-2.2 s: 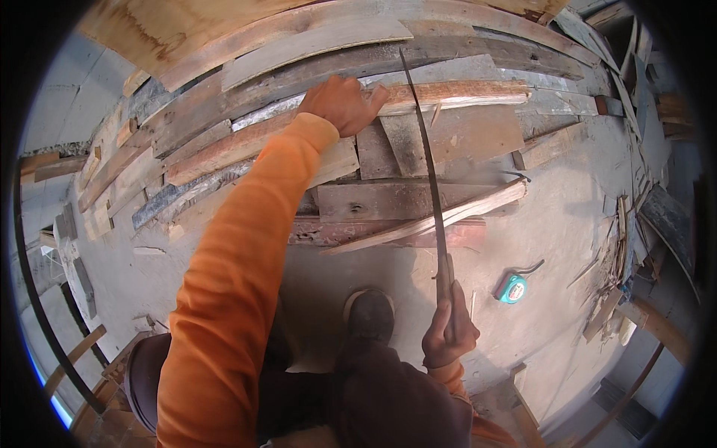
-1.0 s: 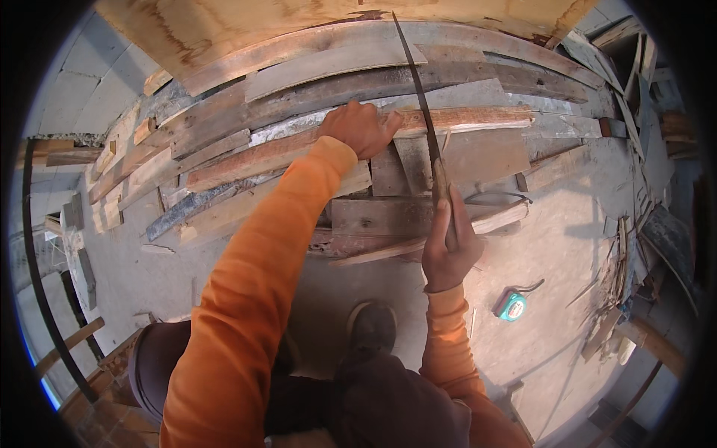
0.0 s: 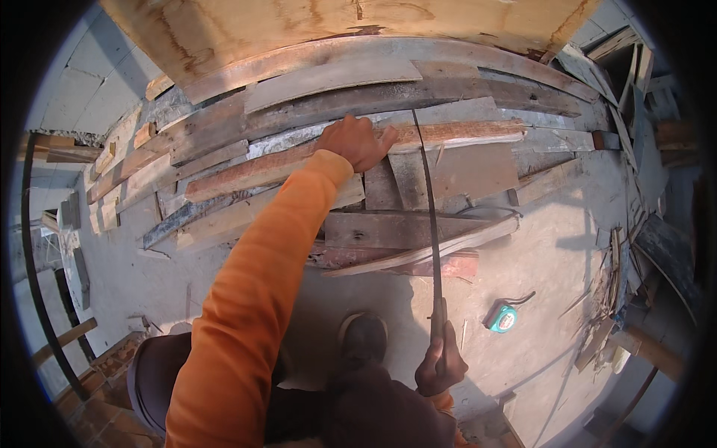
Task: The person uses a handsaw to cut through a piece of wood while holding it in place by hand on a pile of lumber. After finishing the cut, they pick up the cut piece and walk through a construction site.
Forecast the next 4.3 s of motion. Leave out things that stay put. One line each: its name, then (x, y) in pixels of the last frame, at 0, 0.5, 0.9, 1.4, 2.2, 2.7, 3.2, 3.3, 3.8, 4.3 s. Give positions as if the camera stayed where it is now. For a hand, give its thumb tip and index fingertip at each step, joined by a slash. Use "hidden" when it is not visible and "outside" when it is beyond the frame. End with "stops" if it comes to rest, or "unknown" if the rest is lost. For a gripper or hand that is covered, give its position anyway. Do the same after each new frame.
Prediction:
handsaw with wooden handle: (435, 241) (439, 251) (430, 219) (432, 239) (429, 141) (427, 156) (425, 170) (431, 241) stops
right hand: (441, 330)/(451, 314) (442, 348)/(451, 329) (436, 321)/(446, 303) (436, 330)/(446, 311) (440, 217)/(451, 198) (438, 245)/(445, 229) (433, 264)/(445, 247) (431, 333)/(438, 318) stops

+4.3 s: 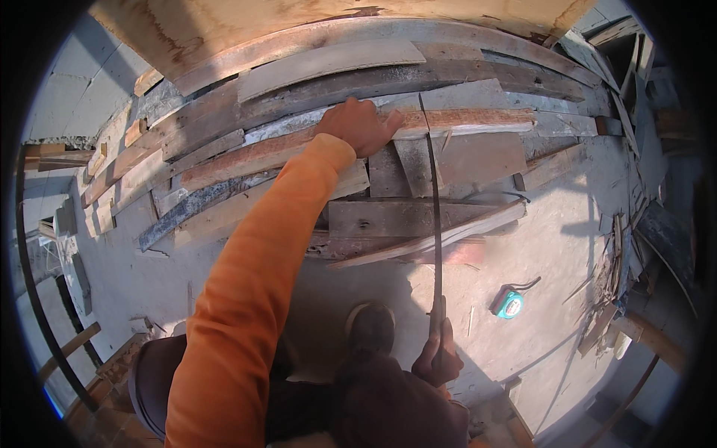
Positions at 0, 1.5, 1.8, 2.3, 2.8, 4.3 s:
handsaw with wooden handle: (437, 230) (432, 205) (429, 205) (433, 223) (434, 236) (441, 163)
left hand: (400, 115)/(362, 122) (397, 114)/(358, 121) (388, 109)/(353, 118) (393, 112)/(355, 119) (396, 110)/(356, 115) (403, 116)/(369, 105)
right hand: (439, 322)/(446, 303) (437, 305)/(447, 288) (436, 307)/(448, 291) (435, 322)/(446, 306) (435, 337)/(443, 319) (442, 247)/(456, 228)

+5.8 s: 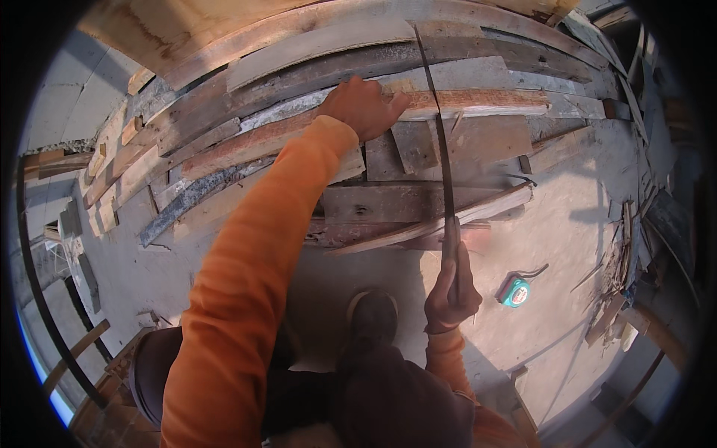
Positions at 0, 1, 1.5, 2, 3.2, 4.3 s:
handsaw with wooden handle: (445, 162) (440, 115) (430, 112) (433, 135) (434, 208) (438, 268)
long reddish wooden beam: (291, 131) (292, 132) (286, 129) (290, 129) (291, 136) (302, 110)
thin pale board: (319, 43) (319, 43) (319, 43) (314, 19) (313, 26) (313, 26)
left hand: (404, 96)/(365, 103) (404, 98)/(367, 99) (402, 93)/(363, 101) (394, 95)/(360, 100) (391, 103)/(360, 105) (377, 85)/(352, 95)
right hand: (451, 263)/(460, 244) (452, 220)/(461, 201) (449, 215)/(458, 196) (448, 243)/(461, 224) (445, 305)/(451, 288) (446, 306)/(460, 291)

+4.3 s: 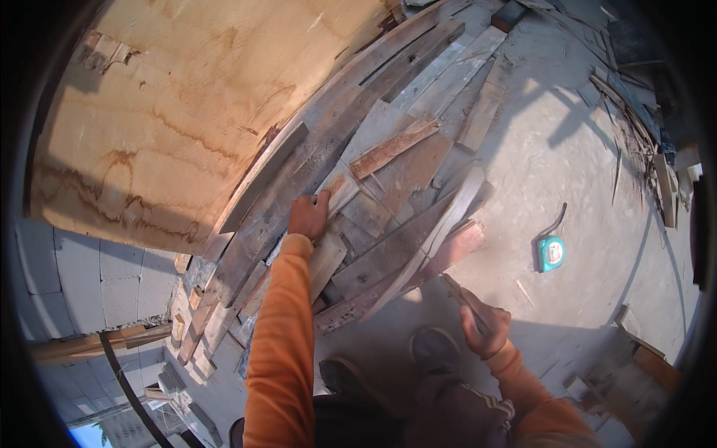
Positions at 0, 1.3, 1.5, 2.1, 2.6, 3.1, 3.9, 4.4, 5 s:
handsaw with wooden handle: (450, 284) (422, 223) (422, 223) (422, 223) (422, 223) (422, 223) (413, 208) (423, 200) (452, 191)
long reddish wooden beam: (294, 235) (311, 316) (319, 321) (329, 323) (326, 336) (316, 366) (316, 368) (313, 362) (313, 358)
turquoise tape measure: (550, 253) (550, 253) (550, 253) (550, 253) (552, 251) (556, 241) (431, 284) (449, 304) (460, 307)
left hand: (325, 189)/(320, 203) (324, 308)/(318, 283) (355, 323)/(338, 295) (350, 341)/(334, 303) (355, 351)/(337, 310) (349, 369)/(326, 337) (337, 373)/(314, 350) (332, 369)/(311, 345) (323, 372)/(307, 348)
right hand: (468, 310)/(470, 292) (384, 284)/(370, 275) (383, 291)/(366, 292) (425, 282)/(417, 286) (535, 257)/(556, 241) (544, 248)/(566, 227) (425, 299)/(431, 259) (442, 317)/(449, 283) (452, 323)/(464, 281)

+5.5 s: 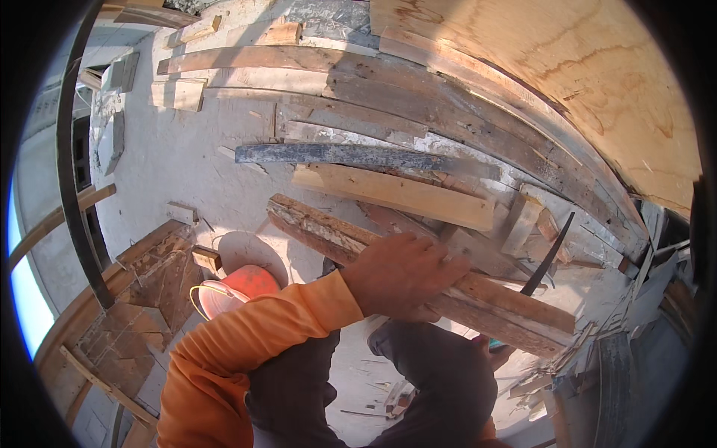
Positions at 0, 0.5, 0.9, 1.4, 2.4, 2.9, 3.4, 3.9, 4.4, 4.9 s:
handsaw with wooden handle: (540, 271) (576, 365) hidden hidden hidden (240, 383) outside outside outside outside
long reddish wooden beam: (417, 278) hidden outside outside outside outside outside outside outside outside
turquoise tape measure: (491, 343) (577, 413) (605, 399) (605, 355) (328, 445) (228, 426) outside outside outside outside
right hand: (485, 334)/(509, 331) (563, 413)/(587, 394) (592, 382)/(603, 355) (613, 338)/(613, 306) outside (230, 404)/(224, 389) outside outside outside outside

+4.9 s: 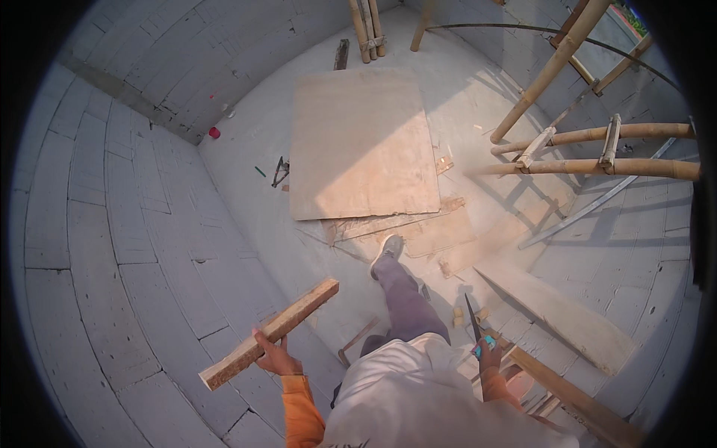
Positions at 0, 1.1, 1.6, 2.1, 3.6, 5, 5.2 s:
handsaw with wooden handle: (475, 325) (382, 166) (382, 169) (377, 169) hidden (351, 126) (351, 126)
long reddish wooden beam: (272, 333) (306, 272) (309, 274) (302, 274) (524, 83) hidden hidden
turquoise tape measure: (485, 346) (375, 205) (373, 205) (363, 201) hidden hidden hidden
left hand: (256, 332)/(257, 333) (269, 261)/(279, 269) (275, 260)/(282, 272) (271, 259)/(275, 272) (536, 146)/(526, 101) (337, 198)/(338, 160) (333, 187)/(326, 156)
right hand: (483, 339)/(488, 341) (370, 207)/(381, 200) (368, 207)/(382, 199) (359, 205)/(370, 196) (477, 232)/(497, 212) (460, 179)/(466, 177) (456, 181)/(461, 180)

